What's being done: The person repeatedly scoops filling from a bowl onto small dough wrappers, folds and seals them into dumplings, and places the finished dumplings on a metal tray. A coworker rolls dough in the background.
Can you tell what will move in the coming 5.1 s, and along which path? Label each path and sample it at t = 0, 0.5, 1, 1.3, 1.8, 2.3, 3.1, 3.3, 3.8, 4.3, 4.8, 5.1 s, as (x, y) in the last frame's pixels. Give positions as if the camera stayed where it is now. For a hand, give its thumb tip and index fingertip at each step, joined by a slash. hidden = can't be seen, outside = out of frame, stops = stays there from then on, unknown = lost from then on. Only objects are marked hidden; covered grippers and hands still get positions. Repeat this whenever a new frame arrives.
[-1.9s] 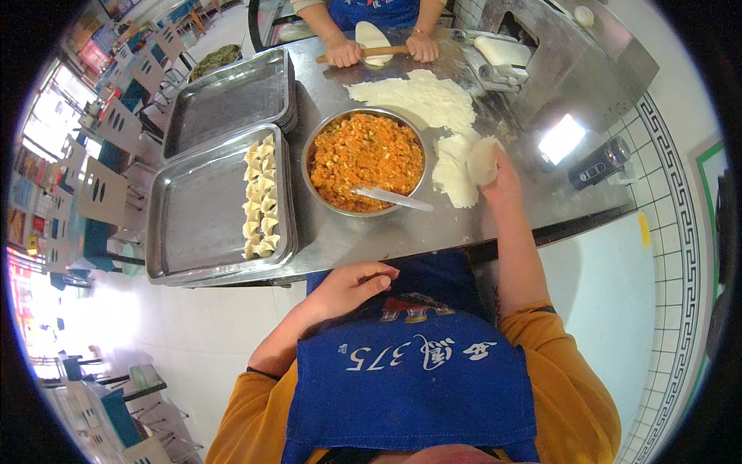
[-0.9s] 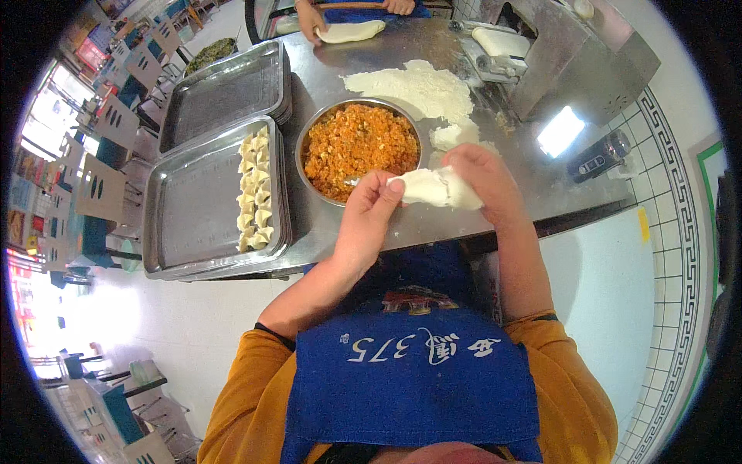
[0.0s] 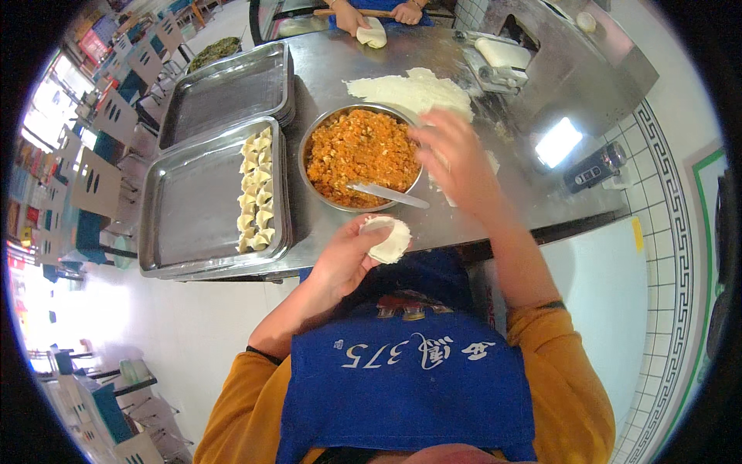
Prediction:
metal filling spatula: (390, 195) (390, 195) (390, 195) (390, 195) (378, 195) (368, 193) (360, 195) (354, 209) (354, 218) (358, 191) (365, 195) (365, 195)
round dough wrapper: (387, 239) (348, 241) (341, 248) (341, 233) (337, 222) (337, 215) (333, 212) (333, 214) (331, 215) (338, 222) (356, 230) (363, 238)
left hand: (385, 223)/(394, 220) (336, 229)/(345, 227) (335, 236)/(344, 234) (332, 224)/(339, 219) (321, 212)/(335, 209) (319, 203)/(335, 199) (317, 205)/(333, 197) (322, 208)/(334, 200) (320, 211)/(331, 202) (324, 217)/(338, 208) (355, 214)/(366, 215) (359, 226)/(360, 228)
right hand: (420, 158)/(417, 131) (415, 150)/(408, 131) (443, 104)/(448, 88) (427, 94)/(433, 79) (398, 201)/(388, 187) (384, 193)/(381, 190) (382, 197)/(375, 192) (388, 219)/(380, 208) (392, 239)/(375, 223) (389, 216)/(382, 198) (369, 227)/(367, 217) (375, 232)/(377, 227)

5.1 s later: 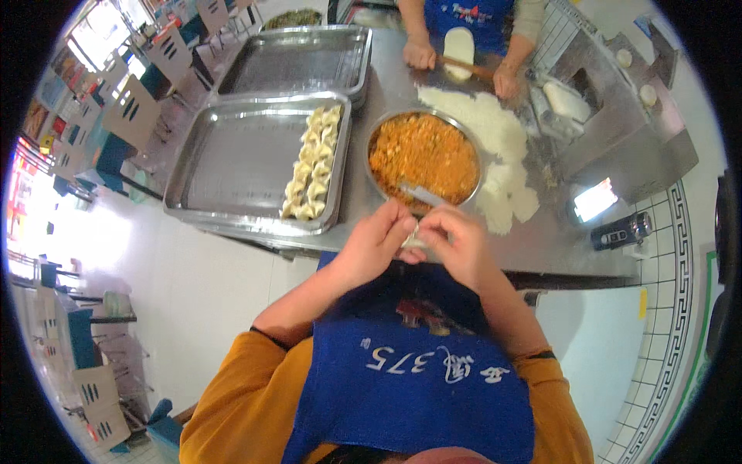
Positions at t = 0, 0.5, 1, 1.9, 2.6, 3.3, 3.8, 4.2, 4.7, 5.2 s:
round dough wrapper: (413, 237) (429, 238) (416, 222) (298, 106) (276, 204) stops
round dough wrapper: (524, 204) (524, 204) (524, 204) (524, 204) (524, 204) (525, 185) (399, 230) (382, 223) (386, 215) (386, 211)
left hand: (411, 224)/(408, 227) (421, 220)/(426, 236) (412, 196)/(443, 183) (305, 111)/(314, 117) (271, 203)/(272, 197) (416, 269)/(429, 263) (398, 220)/(412, 220) (382, 216)/(386, 210) (375, 198)/(388, 199) (372, 193)/(388, 192)
right hand: (424, 234)/(427, 230) (430, 220)/(427, 220) (425, 199)/(414, 195) (531, 180)/(530, 182) (527, 206)/(535, 203) (533, 182)/(536, 179) (456, 228)/(448, 202) (444, 191)/(439, 183) (447, 203)/(443, 199) (453, 215)/(451, 204)

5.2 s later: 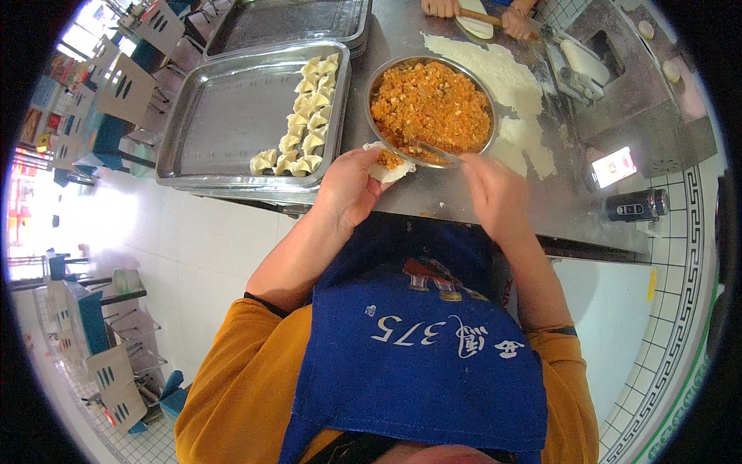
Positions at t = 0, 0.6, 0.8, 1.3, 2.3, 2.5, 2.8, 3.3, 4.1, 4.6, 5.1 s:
metal filling spatula: (438, 152) (433, 171) (412, 179) (438, 139) stops
round dough wrapper: (391, 164) (390, 164) (385, 167) (401, 173) (427, 188) (421, 170) (423, 181) (420, 193) (266, 137) (271, 141) (271, 141)
left hand: (375, 145)/(392, 144) (375, 150)/(390, 147) (371, 150)/(388, 149) (391, 155)/(410, 157) (416, 172)/(430, 188) (411, 157)/(433, 157) (412, 153)/(439, 153) (413, 154)/(452, 145) (268, 137)/(265, 133) (262, 155)/(255, 154) (299, 160)/(295, 156)
right hand: (465, 170)/(462, 158) (451, 206)/(445, 182) (451, 211)/(441, 189) (419, 197)/(423, 185) (435, 173)/(430, 175) (433, 157)/(426, 159) (433, 153)/(416, 146) (426, 163)/(420, 151) (510, 145)/(501, 152) (561, 147)/(568, 145) (549, 157)/(556, 152)

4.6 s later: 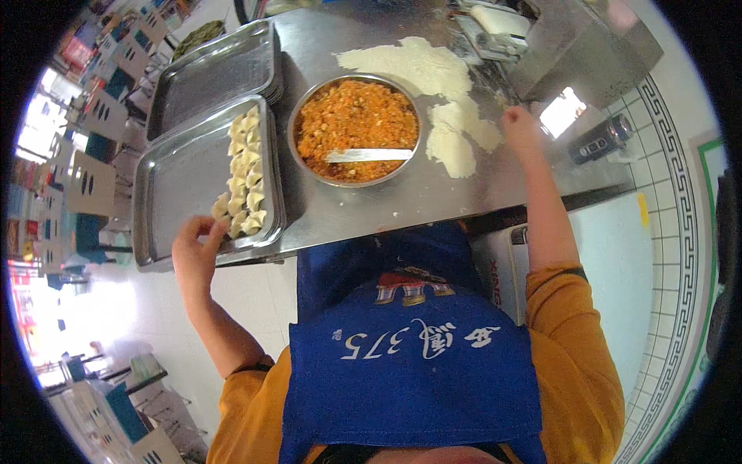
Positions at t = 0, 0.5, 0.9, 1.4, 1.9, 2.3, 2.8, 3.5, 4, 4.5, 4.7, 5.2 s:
metal filling spatula: (370, 154) (370, 154) (370, 154) (370, 154) (370, 154) (370, 154) (370, 154) (349, 161) (395, 97) (361, 145) (409, 97) (382, 102)
round dough wrapper: (487, 136) (491, 125) (452, 199) (435, 213) (411, 219) (412, 230) (383, 226) (331, 195) stops
left hand: (218, 222)/(213, 223) (245, 221)/(242, 217) (430, 222)/(432, 207) (427, 206)/(433, 208) (399, 203)/(409, 209) (412, 226)/(416, 222) (377, 222)/(376, 218) (326, 187)/(333, 181) stops
right hand: (501, 113)/(509, 109) (494, 128)/(498, 120) (451, 203)/(441, 183) (514, 128)/(518, 100) (565, 114)/(578, 99) (519, 115)/(515, 111) (425, 164)/(410, 127) (384, 166)/(378, 157) (412, 105)/(407, 99) (400, 160)/(387, 145) (424, 122)/(413, 108) (412, 123)/(396, 106)

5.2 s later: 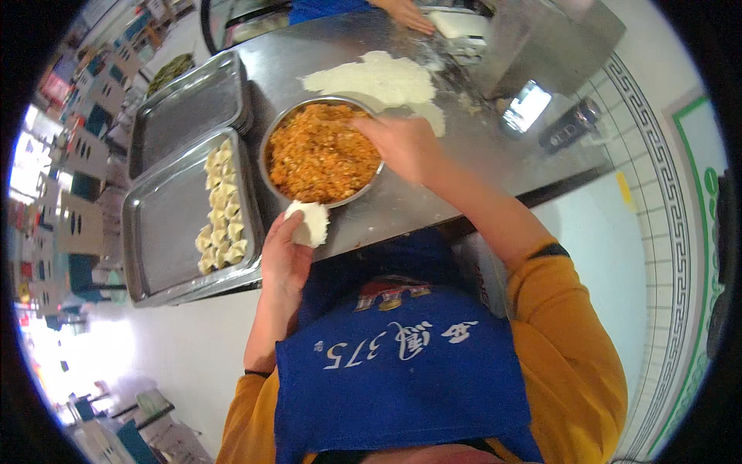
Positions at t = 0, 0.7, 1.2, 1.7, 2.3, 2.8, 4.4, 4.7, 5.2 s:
metal filling spatula: (345, 122) (331, 140) (318, 171) (331, 157) (348, 151) (321, 177) (334, 188) (320, 212) (324, 218)
round dough wrapper: (308, 223) (305, 226) (299, 229) (302, 226) (303, 209) (316, 168) (311, 220) (308, 218) (304, 221)
left hand: (297, 213)/(304, 201) (293, 217)/(302, 207) (290, 219)/(302, 214) (288, 214)/(300, 206) (293, 212)/(299, 191) (307, 188)/(305, 155) (289, 212)/(306, 202) stops
right hand: (377, 139)/(360, 125) (361, 154)/(345, 144) (361, 180)/(336, 165) (370, 175)/(359, 164) (370, 164)/(359, 152) (359, 184)/(357, 200) (361, 188)/(352, 178) (372, 219)/(357, 208) (365, 238)/(350, 221)

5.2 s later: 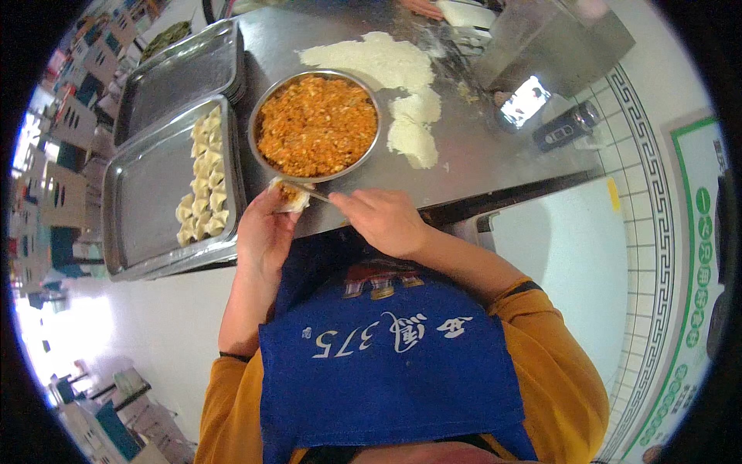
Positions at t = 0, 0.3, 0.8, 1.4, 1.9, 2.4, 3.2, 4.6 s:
metal filling spatula: (311, 193) (305, 180) (329, 169) (352, 166) stops
round dough wrapper: (290, 195) (289, 195) (302, 201) (322, 208) (316, 214) (331, 202) (306, 201) (184, 179)
left hand: (273, 186)/(290, 177) (270, 187)/(285, 178) (280, 193)/(298, 184) (316, 191)/(326, 187) (329, 214)/(341, 201) (312, 187)/(331, 186) (300, 180)/(335, 150) (180, 176)/(175, 178)
right hand: (352, 216)/(338, 197) (357, 198)/(333, 179) (360, 178)/(348, 161) (332, 201)/(339, 192) (338, 205)/(339, 201) (329, 187)/(328, 187) (310, 184)/(302, 179) (419, 140)/(420, 134)

